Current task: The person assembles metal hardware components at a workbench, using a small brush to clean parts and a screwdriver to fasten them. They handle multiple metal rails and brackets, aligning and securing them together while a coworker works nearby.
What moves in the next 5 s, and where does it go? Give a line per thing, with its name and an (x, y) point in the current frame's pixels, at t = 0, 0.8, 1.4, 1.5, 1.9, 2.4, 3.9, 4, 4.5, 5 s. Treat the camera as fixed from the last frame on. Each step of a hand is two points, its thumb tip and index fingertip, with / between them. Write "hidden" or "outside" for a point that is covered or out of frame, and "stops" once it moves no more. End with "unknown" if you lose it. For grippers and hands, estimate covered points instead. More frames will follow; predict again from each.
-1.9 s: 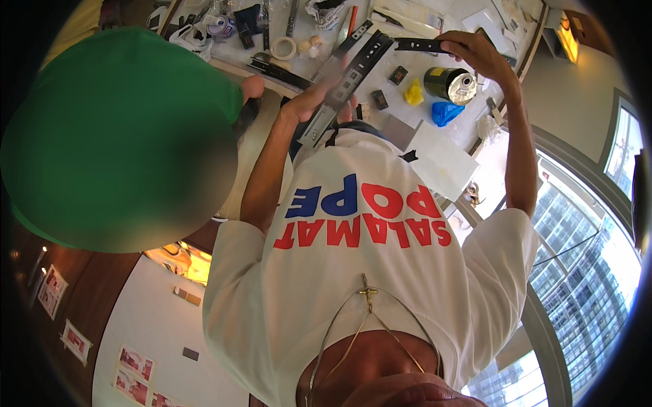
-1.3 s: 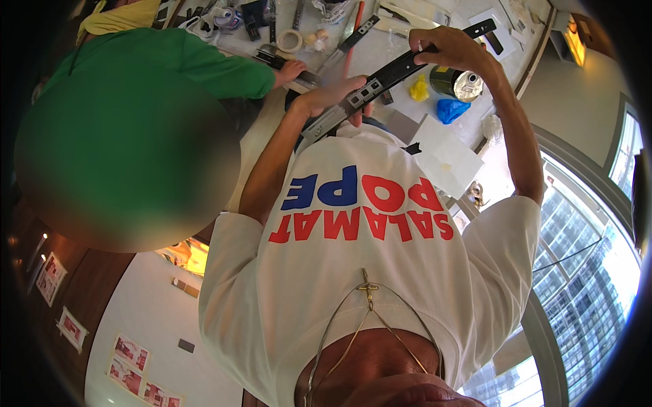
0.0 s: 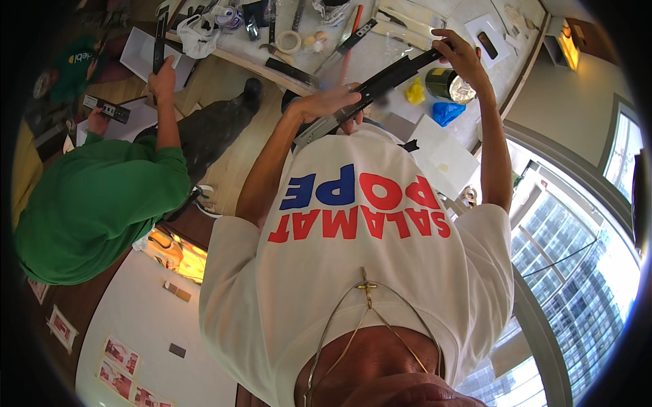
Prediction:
black and silver drawer slide: (346, 108) (356, 88) (378, 67) (380, 66) (376, 76) (382, 61) (392, 58) (393, 58) (387, 71) (415, 107)
narrow black inner rail: (402, 71) (376, 69) (388, 58) (390, 57) (391, 57) (393, 44) (409, 28) (410, 27) (420, 25) (474, 142)
left hand: (359, 93)/(363, 102) (363, 71)/(369, 81) (369, 88)/(373, 68) (369, 90)/(372, 70) (385, 72)/(392, 67) (399, 43)/(402, 50) (407, 44)/(409, 45) (408, 46)/(410, 46) (406, 53)/(407, 53) (413, 110)/(416, 111)
right hand: (436, 44)/(432, 33) (416, 45)/(411, 40) (423, 48)/(414, 34) (425, 49)/(416, 34) (434, 30)/(425, 21) (429, 7)/(422, 1) outside outside (469, 6)/outside (525, 141)/(523, 138)

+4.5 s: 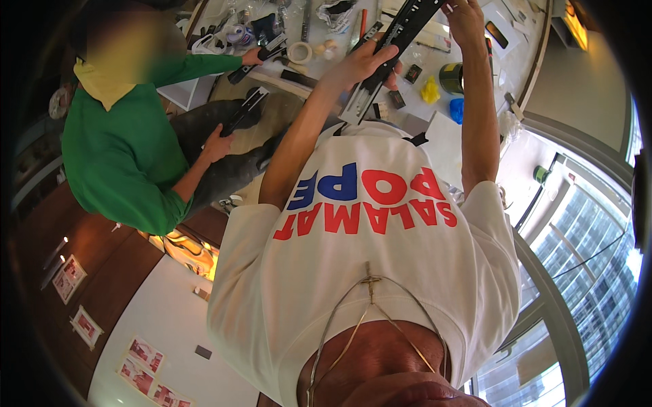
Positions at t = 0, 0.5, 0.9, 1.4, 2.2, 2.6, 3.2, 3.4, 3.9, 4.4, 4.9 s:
black and silver drawer slide: (379, 69) (423, 104) (450, 142) (461, 140) (448, 140) stops
narrow black inner rail: (413, 20) (490, 134) (485, 211) (476, 187) (391, 145) (372, 136) (424, 48) (438, 35) (444, 20) (445, 21) (474, 18)
black and silver drawer slide: (367, 39) (367, 39) (367, 39) (367, 39) (356, 36) (359, 39) (387, 7) (404, 7) (420, 31) (420, 34) (433, 41)
left hand: (397, 49)/(400, 50) (421, 108)/(425, 108) (447, 147)/(448, 142) (450, 148)/(457, 140) (347, 80)/(339, 72) (348, 82)/(342, 76) (359, 72)/(361, 68) (365, 79)/(368, 72) (366, 96)/(369, 83) stops
right hand: outside (542, 128)/(538, 125) (534, 213)/(531, 210) (528, 177)/(523, 174) (411, 112)/(404, 111) (388, 111)/(380, 115) (426, 20)/(423, 24) (436, 7)/(431, 12) outside/(433, 4) outside outside

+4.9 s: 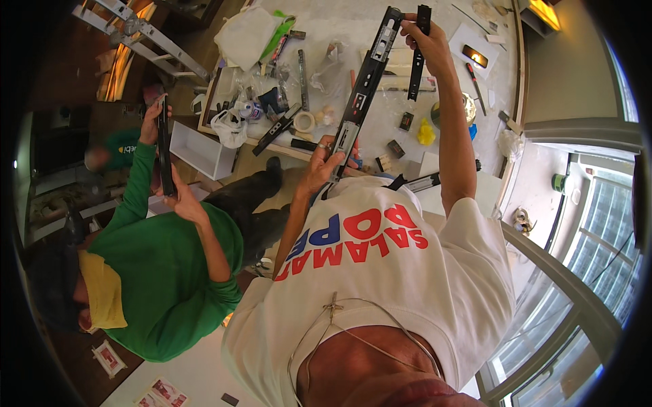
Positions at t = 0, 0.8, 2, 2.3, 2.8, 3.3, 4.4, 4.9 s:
narrow black inner rail: (419, 54) (413, 49) (406, 83) (420, 63) (394, 67) (390, 74) (377, 94) (370, 107)
black and silver drawer slide: (365, 97) (362, 112) (359, 128) (356, 129) (353, 132) (356, 131) (362, 125) (363, 125)
left hand: (342, 153)/(343, 144) (342, 159)/(344, 143) (332, 166)/(342, 154) (326, 163)/(341, 154) (325, 163)/(341, 152) (330, 162)/(343, 151) (329, 156)/(345, 151) (336, 155)/(346, 150)
right hand: (406, 24)/(403, 22) outside (410, 24)/(402, 27) (451, 3)/(439, 4) (425, 17)/(414, 15) (415, 27)/(402, 26) (395, 43)/(387, 39) (388, 56)/(393, 43)

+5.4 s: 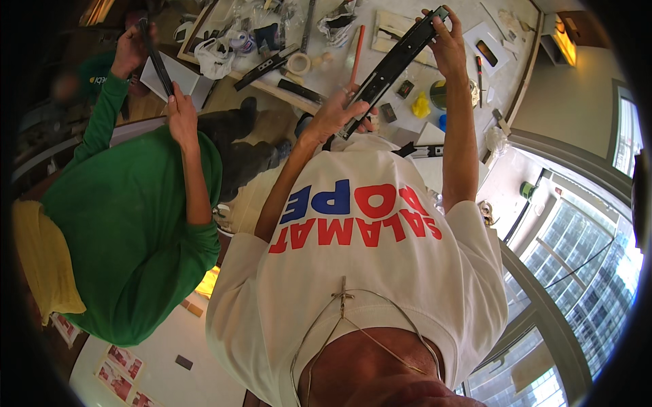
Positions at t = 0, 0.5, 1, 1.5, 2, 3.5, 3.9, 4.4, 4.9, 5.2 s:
narrow black inner rail: (397, 63) (389, 64) (385, 74) (389, 79) (405, 98) (439, 161) (441, 161) (443, 175) hidden hidden
black and silver drawer slide: (390, 74) (382, 74) (379, 83) (380, 90) (399, 102) (435, 163) (436, 162) (444, 176) (452, 184) (453, 182)
left hand: (367, 102)/(371, 96) (355, 81)/(370, 92) (358, 85)/(367, 100) (367, 79)/(382, 96) (388, 106)/(393, 112) (416, 168)/(416, 171) (413, 175)/(419, 172) (409, 191)/(421, 183) (401, 178)/(407, 172) (395, 170)/(401, 165)
right hand: (440, 19)/(442, 10) (420, 28)/(426, 16) (414, 40)/(413, 27) (429, 36)/(427, 26) (439, 70)/(434, 65) (458, 151)/(451, 147) (453, 151)/(457, 146) (472, 165)/(467, 152) (481, 184)/(480, 163) (481, 181)/(477, 163)

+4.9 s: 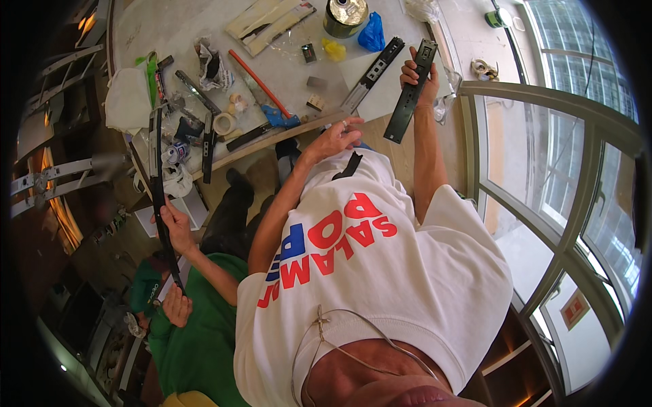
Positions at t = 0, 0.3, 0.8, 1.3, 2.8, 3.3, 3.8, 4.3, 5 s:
left hand: (359, 135)/(363, 123) (350, 133)/(353, 122) (323, 129)/(325, 120) (314, 126)/(316, 119) (336, 108)/(337, 103) (333, 114)/(334, 110) (330, 114)/(332, 110) (333, 112)/(334, 109) (328, 108)/(326, 106)
right hand: (435, 64)/(413, 49) (435, 61)/(414, 50) (414, 56)/(433, 59) (413, 59)/(432, 62) (412, 74)/(427, 74) (419, 76)/(431, 81) (419, 81)/(430, 84) (422, 81)/(433, 85) (426, 57)/(439, 59)

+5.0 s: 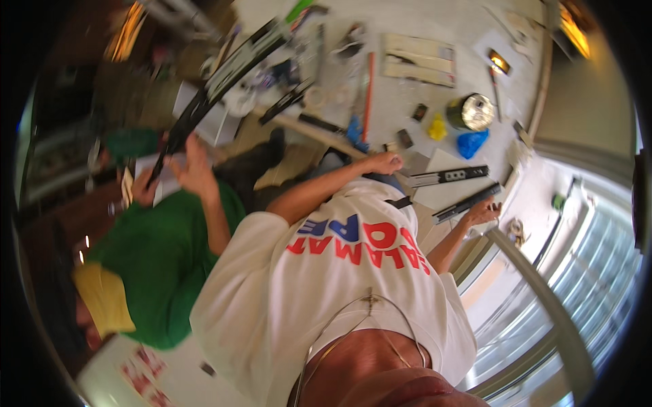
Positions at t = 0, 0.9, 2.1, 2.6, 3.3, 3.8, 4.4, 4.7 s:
narrow black inner rail: hidden hidden hidden hidden (323, 103) (379, 152) (377, 204) (400, 237)
left hand: (401, 168)/(400, 164) (318, 117)/(317, 119) (298, 89)/(288, 88) (289, 80)/(283, 81) (324, 104)/(326, 107) (368, 159)/(377, 159) (359, 226)/(363, 220) (393, 239)/(399, 242)
right hand: (492, 196)/(499, 204) (365, 174)/(371, 168) (356, 171)/(359, 168) (356, 170)/(359, 168) (367, 162)/(367, 158) (375, 145)/(369, 139) (390, 187)/(382, 180) (436, 216)/(425, 202)

